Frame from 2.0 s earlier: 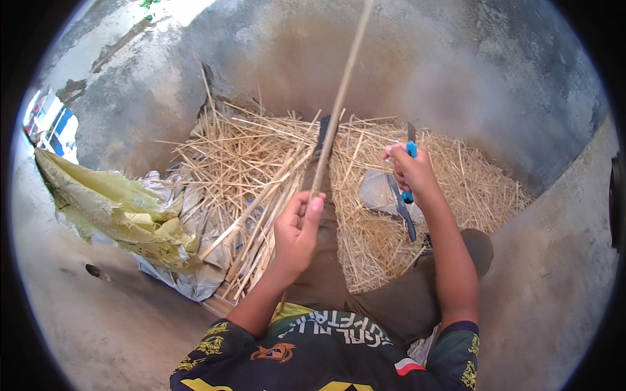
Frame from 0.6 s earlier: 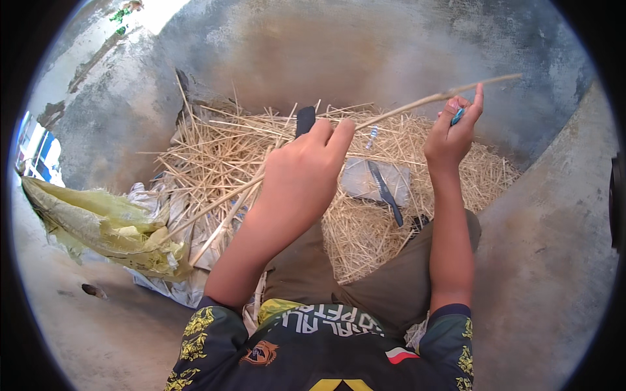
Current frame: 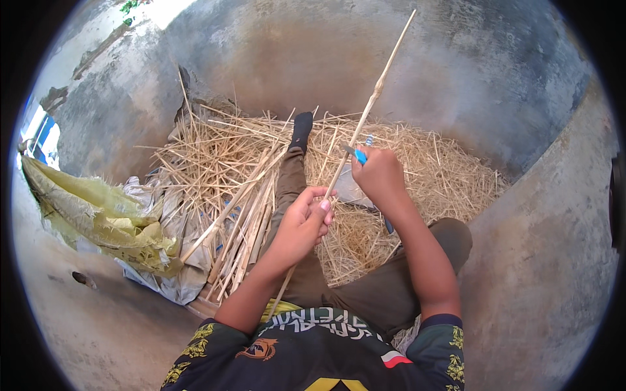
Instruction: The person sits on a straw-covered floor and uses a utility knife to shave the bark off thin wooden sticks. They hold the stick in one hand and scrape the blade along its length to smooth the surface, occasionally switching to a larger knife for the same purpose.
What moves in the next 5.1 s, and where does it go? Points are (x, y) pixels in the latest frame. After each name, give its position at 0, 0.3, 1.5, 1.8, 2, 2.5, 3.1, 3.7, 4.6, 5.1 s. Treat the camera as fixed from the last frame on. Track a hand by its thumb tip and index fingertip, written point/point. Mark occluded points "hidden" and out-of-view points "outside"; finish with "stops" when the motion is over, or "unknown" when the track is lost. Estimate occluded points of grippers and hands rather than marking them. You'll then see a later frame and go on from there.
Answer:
thin wooden stick: (340, 168) (331, 160) (346, 171) (325, 158) (331, 170) (345, 172) (333, 166) (357, 167) (346, 171) (321, 152)
blue utility knife: (363, 158) (335, 181) (370, 138) (331, 177) (351, 147) (370, 146) (350, 148) (389, 135) (369, 137) (372, 153)
left hand: (327, 201)/(337, 200) (315, 203)/(325, 207) (328, 208)/(334, 220) (312, 195)/(318, 212) (323, 209)/(327, 225) (324, 206)/(331, 217) (324, 204)/(329, 216) (339, 213)/(342, 227) (332, 208)/(334, 221) (320, 163)/(328, 161)
right hand: (357, 158)/(359, 162) (335, 172)/(342, 179) (365, 141)/(370, 149) (335, 162)/(344, 172) (359, 146)/(363, 150) (363, 147)/(371, 159) (351, 147)/(353, 147) (373, 137)/(377, 142) (369, 140)/(372, 143) (367, 165)/(372, 167)

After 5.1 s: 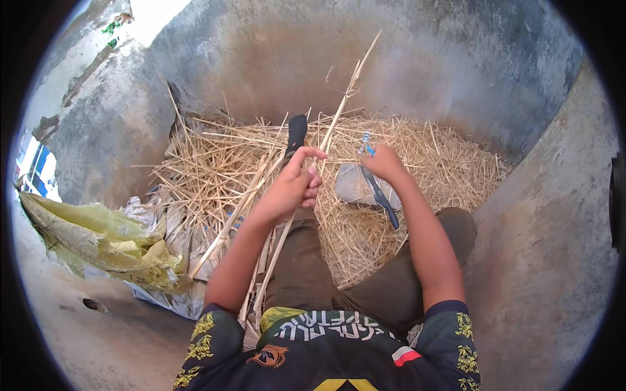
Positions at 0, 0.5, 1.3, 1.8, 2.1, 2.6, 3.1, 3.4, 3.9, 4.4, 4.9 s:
thin wooden stick: (318, 156) (282, 147) (288, 120) (301, 114) (322, 92) (317, 91) (335, 101) (327, 99) (314, 94) (300, 95) (300, 95)
blue utility knife: (371, 152) (362, 248) stops
large black knife: (379, 196) (382, 195) (410, 169) (365, 162) (382, 167) (379, 166) (365, 169) (408, 139) (362, 166) (371, 159) (351, 164)
left hand: (318, 167)/(327, 165) (286, 140)/(291, 144) (297, 85)/(295, 129) (322, 82)/(313, 123) (319, 74)/(344, 97) (294, 55)/(316, 82) (305, 56)/(329, 86) (300, 56)/(324, 84) (281, 54)/(304, 82) (268, 57)/(292, 81) (271, 56)/(294, 79)
right hand: (367, 163)/(372, 164) (377, 219)/(390, 209) (419, 178)/(424, 180) (375, 186)/(382, 185) (376, 191)/(385, 189) (367, 182)/(373, 195) (362, 183)/(369, 193) (391, 164)/(387, 175) (368, 175)/(370, 193) (374, 172)/(374, 189) (369, 176)/(373, 192)

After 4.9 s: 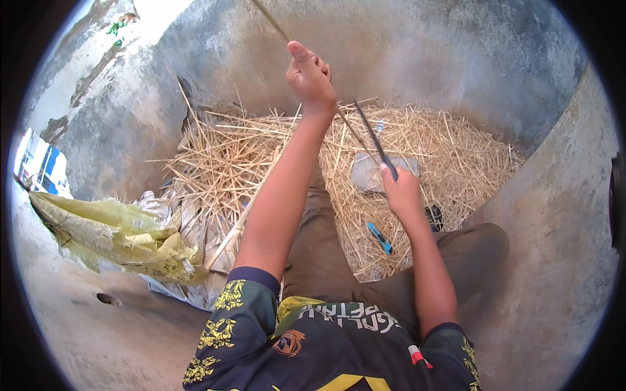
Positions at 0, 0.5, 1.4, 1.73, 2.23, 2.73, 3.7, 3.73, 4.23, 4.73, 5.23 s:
thin wooden stick: (318, 83) (316, 80) (334, 81) (342, 76) (391, 119) (388, 111) (366, 92) (367, 92) (381, 80) (351, 80) (344, 78)
large black knife: (379, 147) (379, 144) (393, 180) (477, 99) (406, 165) (401, 174) (454, 109) (471, 95) (422, 175) (433, 106) (374, 128)
left hand: (288, 45)/(310, 67) (283, 44)/(308, 71) (301, 42)/(323, 72) (306, 34)/(332, 64) (387, 24)/(399, 58) (379, 14)/(393, 48) (331, 24)/(353, 50) (330, 24)/(352, 50) (332, 10)/(361, 42) (333, 14)/(343, 58) (312, 23)/(329, 62)
right hand: (386, 164)/(391, 179) (387, 163)/(393, 179) (392, 180)/(396, 188) (459, 138)/(439, 148) (425, 161)/(419, 174) (404, 185)/(412, 197) (451, 128)/(448, 148) (469, 114)/(461, 138) (419, 189)/(424, 201) (424, 135)/(416, 158) (385, 157)/(379, 182)

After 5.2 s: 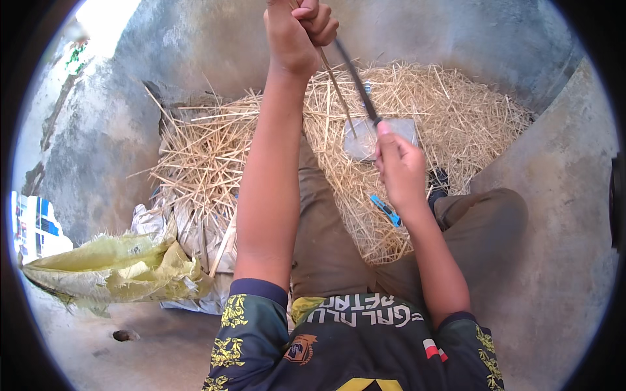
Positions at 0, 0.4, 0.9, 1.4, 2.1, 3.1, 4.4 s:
thin wooden stick: (316, 41) (294, 48) (302, 43) (277, 58) (265, 57) (310, 49) (345, 56)
large black knife: (364, 96) (353, 141) (372, 134) (386, 100) (391, 92) (372, 126) (396, 69)
left hand: outside/(292, 24) outside/(269, 35) outside/(280, 28) (208, 7)/(250, 34) (184, 52)/(245, 61) outside/(280, 27) outside/(333, 12)
right hand: (382, 129)/(379, 159) (357, 147)/(367, 164) (382, 143)/(374, 151) (393, 139)/(378, 157) (409, 128)/(403, 155) (387, 133)/(395, 154) (421, 92)/(426, 124)

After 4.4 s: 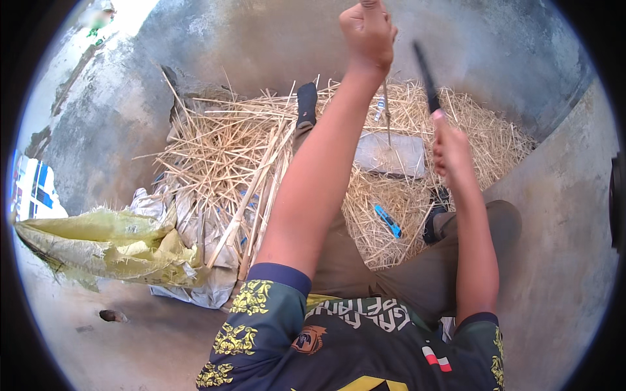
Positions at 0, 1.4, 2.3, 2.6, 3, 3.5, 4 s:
thin wooden stick: (382, 68) (275, 109) (285, 150) (271, 159) (256, 167) (347, 172) (323, 166)
blue utility knife: (386, 220) (386, 220) (386, 220) (364, 239) (282, 204) (442, 166) (469, 175)
large black knife: (429, 86) (402, 181) (375, 182) stops
left hand: outside/(377, 28) (154, 177)/(207, 154) (188, 196)/(217, 182) (184, 202)/(211, 189) (176, 219)/(207, 202) (245, 218)/(299, 198) (198, 206)/(248, 186)
right hand: (438, 111)/(440, 140) (385, 212)/(386, 209) (385, 231)/(389, 222) (370, 226)/(376, 224) (366, 200)/(369, 198) (364, 169)/(361, 173) (380, 161)/(380, 170)

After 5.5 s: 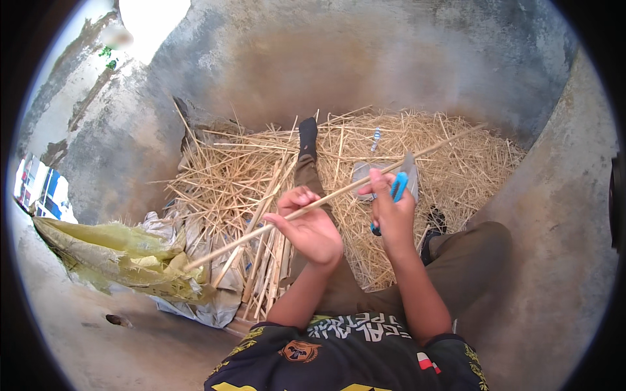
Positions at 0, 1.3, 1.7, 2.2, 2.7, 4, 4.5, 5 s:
thin wooden stick: (328, 198) (351, 166) (379, 168) (408, 179) (379, 160) (372, 166) (376, 169) (376, 184)
blue utility knife: (396, 191) (360, 190) (392, 164) (436, 123) (388, 168) (379, 175) (379, 181) (409, 135)
left hand: (260, 218)/(298, 204) (334, 242)/(339, 243) (352, 247)/(359, 252) (374, 263)/(373, 272) (354, 232)/(351, 237) (346, 239)/(344, 240) (343, 241)/(342, 240) (342, 255)/(339, 254)
right hand: (373, 176)/(370, 185) (364, 171)/(371, 185) (388, 157)/(400, 168) (442, 114)/(442, 136) (392, 151)/(399, 167) (390, 151)/(394, 168) (385, 163)/(392, 177) (416, 134)/(419, 143)

